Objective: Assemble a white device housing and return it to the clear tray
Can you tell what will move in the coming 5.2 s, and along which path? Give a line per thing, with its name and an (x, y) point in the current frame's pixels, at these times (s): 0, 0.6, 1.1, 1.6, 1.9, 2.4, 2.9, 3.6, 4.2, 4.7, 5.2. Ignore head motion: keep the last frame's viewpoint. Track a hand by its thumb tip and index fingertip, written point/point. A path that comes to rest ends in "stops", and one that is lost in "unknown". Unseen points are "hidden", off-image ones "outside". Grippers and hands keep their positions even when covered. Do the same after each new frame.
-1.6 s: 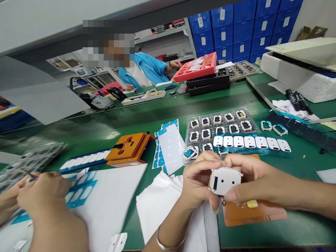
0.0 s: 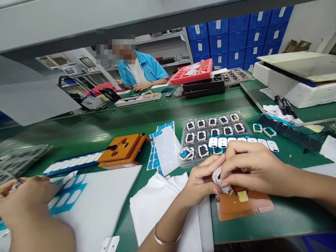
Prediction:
white device housing: (221, 179) (217, 174) (218, 179) (216, 179) (217, 177) (218, 178) (218, 177) (220, 177) (220, 175) (220, 173) (222, 170)
white cover plate: (222, 180) (218, 175) (219, 180) (217, 182) (218, 181) (219, 181) (219, 181) (220, 180) (221, 179) (221, 176) (223, 172)
left hand: (223, 196)/(225, 157) (213, 189)/(221, 151) (210, 182)/(230, 156) (203, 177)/(229, 159) (204, 179)/(229, 159) (206, 182)/(230, 159) (205, 181)/(231, 160) (207, 184)/(231, 160) (209, 185)/(230, 161) (210, 183)/(230, 161) (211, 177)/(232, 154)
right hand: (220, 176)/(221, 182) (229, 182)/(218, 179) (226, 165)/(219, 166) (219, 179)/(219, 162) (219, 178)/(219, 162) (218, 179)/(220, 163) (221, 180)/(219, 163) (220, 180)/(221, 164) (220, 183)/(222, 164) (220, 181)/(224, 164) (225, 177)/(225, 163)

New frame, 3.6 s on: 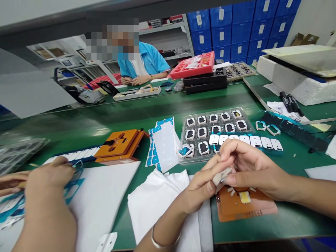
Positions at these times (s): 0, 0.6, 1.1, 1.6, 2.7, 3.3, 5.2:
white device housing: (222, 178) (222, 177) (223, 175) (224, 171) (210, 180) (211, 182) hidden
white cover plate: (223, 182) (224, 181) (224, 178) (225, 173) (210, 181) (211, 182) hidden
left hand: (208, 186)/(234, 160) (210, 188)/(233, 161) (211, 185)/(234, 161) (213, 179)/(235, 153) (193, 158)/(220, 175) (191, 161)/(221, 177) unknown
right hand: (223, 183)/(223, 164) (223, 186)/(225, 164) (223, 183)/(227, 165) (228, 178)/(229, 164) (225, 179)/(214, 174) (225, 177)/(215, 176) unknown

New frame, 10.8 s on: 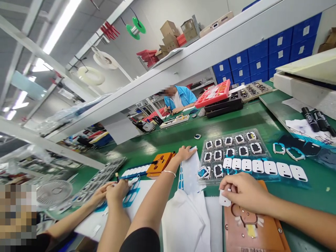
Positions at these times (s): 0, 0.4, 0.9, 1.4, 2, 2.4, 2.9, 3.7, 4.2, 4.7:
white cover plate: (226, 197) (226, 191) (227, 173) (227, 175) (225, 173) (237, 167) (296, 127) (273, 131) (248, 136) (241, 140)
blue film strip: (310, 150) (310, 150) (310, 150) (310, 150) (310, 150) (310, 150) (310, 150) (305, 133) (253, 140) (232, 141)
right hand: (224, 194)/(221, 195) (224, 190)/(219, 185) (225, 171)/(227, 171) (227, 170)/(227, 169) (227, 167)/(227, 167) (229, 159)/(230, 157) (293, 136)/(295, 130) (287, 121)/(288, 118) (277, 121)/(254, 126) (240, 151)/(236, 138)

